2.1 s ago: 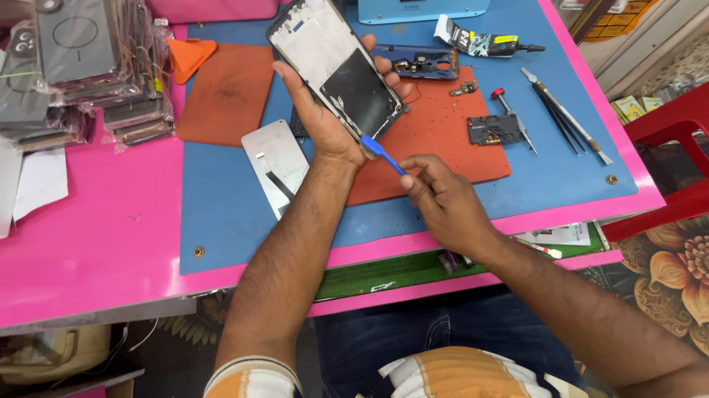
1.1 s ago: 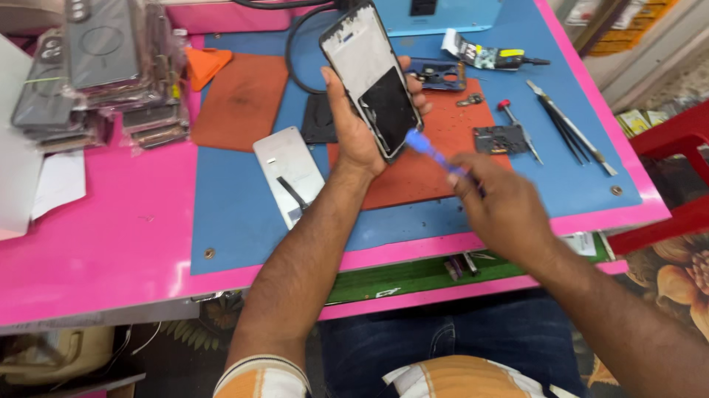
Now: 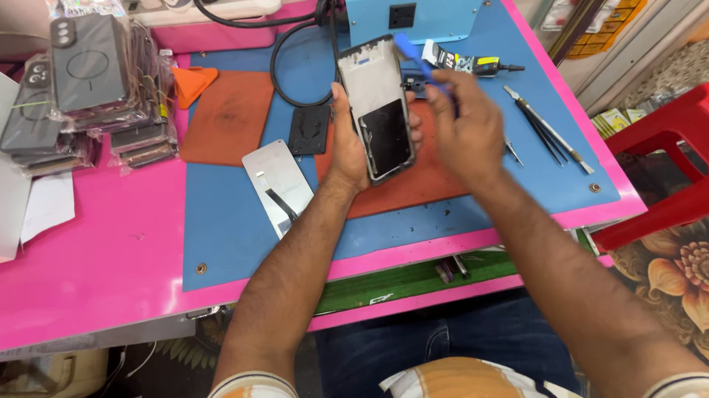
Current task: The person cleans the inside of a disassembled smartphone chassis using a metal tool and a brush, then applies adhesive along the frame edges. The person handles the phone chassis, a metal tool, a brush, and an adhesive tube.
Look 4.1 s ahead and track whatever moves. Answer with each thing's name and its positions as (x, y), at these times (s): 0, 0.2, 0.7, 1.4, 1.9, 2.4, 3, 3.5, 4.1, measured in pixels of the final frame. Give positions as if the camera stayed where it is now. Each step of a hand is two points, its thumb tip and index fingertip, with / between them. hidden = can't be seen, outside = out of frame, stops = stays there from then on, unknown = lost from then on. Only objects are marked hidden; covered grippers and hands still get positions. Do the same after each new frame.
silver and black phone chassis: (376, 108) (363, 101) (344, 101) (366, 94) (420, 100) (416, 102) (396, 178) stops
blue-handled brush: (425, 69) (498, 45) (511, 113) (567, 151) stops
black and white adhesive tube: (463, 62) (463, 62) (463, 62) (463, 62) (463, 62) (463, 62) (463, 62) (512, 16) (468, 82)
small black tube cap: (515, 67) (515, 67) (515, 67) (515, 67) hidden hidden hidden (496, 65) (396, 116)
left hand: (325, 90)/(411, 97) (315, 85)/(396, 89) (348, 89)/(367, 77) (345, 87)/(347, 67) (353, 82)/(357, 105) (343, 81)/(353, 107) (396, 151)/(380, 166) (381, 116)/(376, 115) (395, 127)/(390, 109)
right hand: (431, 90)/(440, 77) (507, 82)/(512, 64) (516, 124)/(519, 110) (436, 102)/(425, 97) (488, 74)/(475, 63) (488, 72)/(469, 68) (483, 61)/(492, 43) (500, 20)/(500, 19) (440, 88)/(419, 96)

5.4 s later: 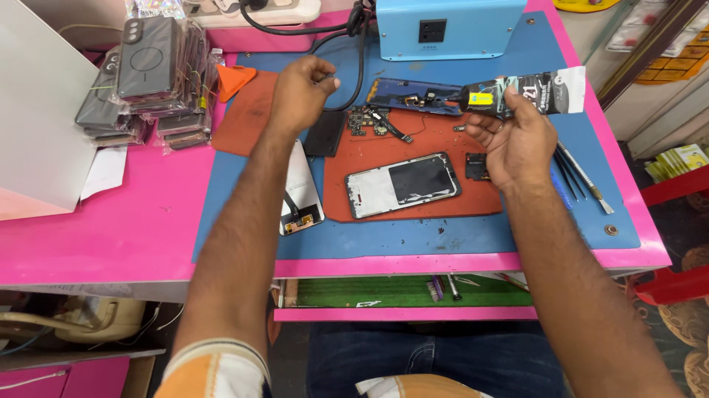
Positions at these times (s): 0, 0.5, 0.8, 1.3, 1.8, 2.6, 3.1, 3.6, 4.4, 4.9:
silver and black phone chassis: (402, 185) (402, 185) (402, 185) (402, 185) (402, 185) (402, 185) (405, 183) (418, 137) (418, 138) (414, 131)
black and white adhesive tube: (521, 94) (556, 80) (537, 83) (519, 86) (507, 89) (514, 99) (492, 110) (478, 90) (423, 71) (363, 74)
small black tube cap: (330, 77) (317, 100) (309, 112) (299, 130) stops
left hand: (336, 82)/(330, 70) (307, 109)/(305, 104) (302, 127)/(305, 112) (466, 144)/(450, 91) (447, 126)/(443, 89) (413, 157)/(406, 117) (389, 193)/(376, 175) (387, 130)/(394, 138) (383, 82)/(444, 96) (371, 78)/(424, 80)
right hand: (514, 90)/(495, 90) (506, 95)/(498, 79) (496, 96)/(487, 82) (484, 100)/(496, 66) (569, 77)/(468, 68) (491, 96)/(487, 83) (493, 94)/(491, 84) (493, 99)/(487, 82) (459, 98)/(475, 78) (431, 77)/(444, 55)

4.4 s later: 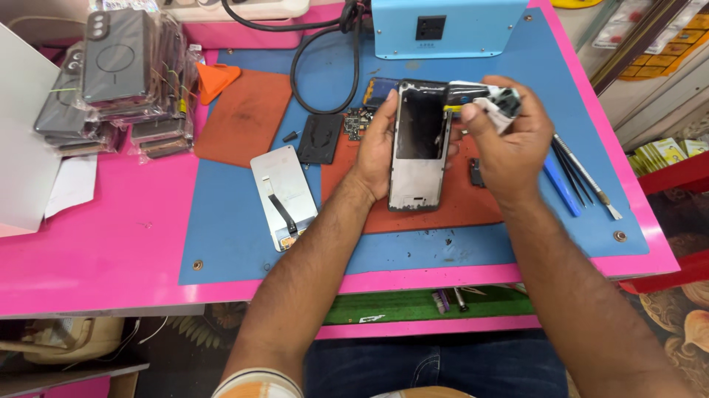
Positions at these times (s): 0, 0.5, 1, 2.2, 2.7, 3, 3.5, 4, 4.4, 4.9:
silver and black phone chassis: (421, 146) (413, 143) (412, 145) (413, 149) (412, 148) (412, 148) (410, 146) (409, 144) stops
black and white adhesive tube: (484, 101) (453, 83) (435, 92) (431, 97) (431, 101) (431, 105) (430, 111) (431, 123) (428, 132) (431, 134)
left hand: (388, 90)/(452, 104) (375, 86)/(430, 88) (367, 80)/(420, 87) (371, 83)/(422, 91) (370, 83)/(420, 91) (373, 83)/(422, 90) (371, 82)/(419, 90) (368, 82)/(414, 89) stops
right hand: (470, 108)/(485, 87) (440, 86)/(453, 62) (423, 98)/(434, 71) (420, 102)/(430, 79) (419, 107)/(429, 83) (420, 109)/(428, 87) (417, 117)/(424, 94) (419, 128)/(424, 106) (417, 139)/(423, 116) (420, 141)/(427, 116)

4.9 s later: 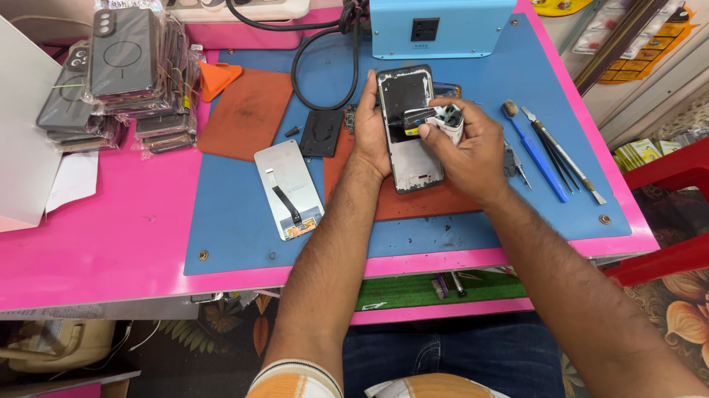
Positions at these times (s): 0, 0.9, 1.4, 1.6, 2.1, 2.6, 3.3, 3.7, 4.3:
silver and black phone chassis: (410, 129) (410, 129) (406, 126) (406, 125) (403, 119) (397, 117) stops
black and white adhesive tube: (434, 122) (432, 123) (430, 133) (430, 135) (429, 141) (429, 151) (433, 162) stops
left hand: (367, 73)/(420, 82) (368, 74)/(420, 80) (364, 72)/(425, 76) (363, 72)/(423, 75) (358, 68)/(418, 72) (351, 69)/(414, 70) (346, 70)/(406, 69) stops
right hand: (424, 128)/(430, 104) (420, 131)/(426, 107) (421, 139)/(425, 118) (421, 142)/(425, 120) (420, 149)/(423, 128) (419, 157)/(423, 138) (422, 170)/(426, 151) stops

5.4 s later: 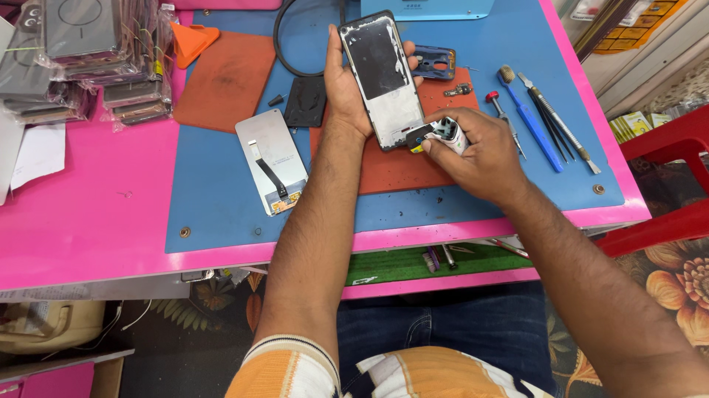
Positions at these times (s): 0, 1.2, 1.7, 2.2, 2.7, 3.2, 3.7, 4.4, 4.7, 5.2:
silver and black phone chassis: (383, 81) (368, 77) (368, 62) (369, 51) (368, 55) (403, 126) (428, 175) (420, 124) (413, 115) (412, 112)
black and white adhesive tube: (438, 135) (458, 109) (455, 103) (460, 121) (466, 103) (474, 75) (475, 73) (444, 77) (432, 74) (427, 75)
left hand: (327, 30)/(394, 33) (297, 44)/(361, 19) (317, 56)/(395, 47) (314, 51)/(401, 33) (323, 56)/(374, 27) (309, 124)/(401, 102) (373, 123)/(452, 130) (363, 78)/(409, 68) (360, 79)/(399, 66) (362, 82)/(400, 66)
right hand: (426, 142)/(432, 123) (459, 100)/(459, 94) (453, 93)/(452, 85) (448, 130)/(457, 104) (474, 95)/(461, 88) (482, 62)/(468, 57) (472, 62)/(466, 54) (432, 80)/(447, 59) (419, 75)/(432, 54) (413, 77)/(426, 58)

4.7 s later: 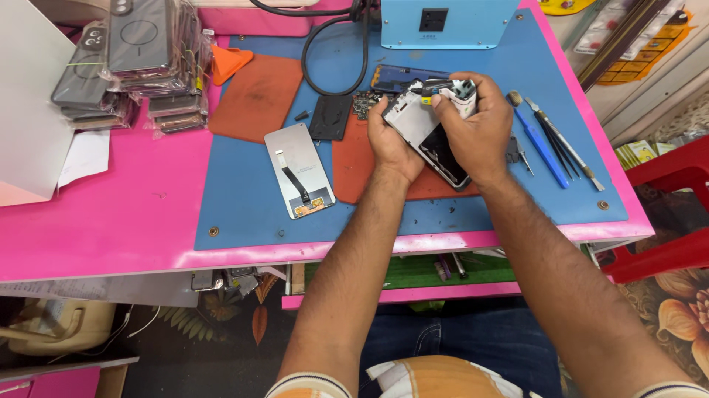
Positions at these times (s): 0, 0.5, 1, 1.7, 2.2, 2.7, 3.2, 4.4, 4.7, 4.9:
silver and black phone chassis: (430, 133) (429, 130) (428, 131) (428, 130) (425, 127) (422, 126) (419, 123) stops
black and white adhesive tube: (450, 95) (445, 96) (446, 95) (441, 99) (438, 102) (434, 105) (432, 108) stops
right hand: (438, 95)/(451, 77) (433, 97)/(445, 81) (434, 95)/(448, 80) (430, 100)/(441, 85) (427, 104)/(437, 87) (423, 108)/(435, 89) (420, 112)/(431, 93) stops

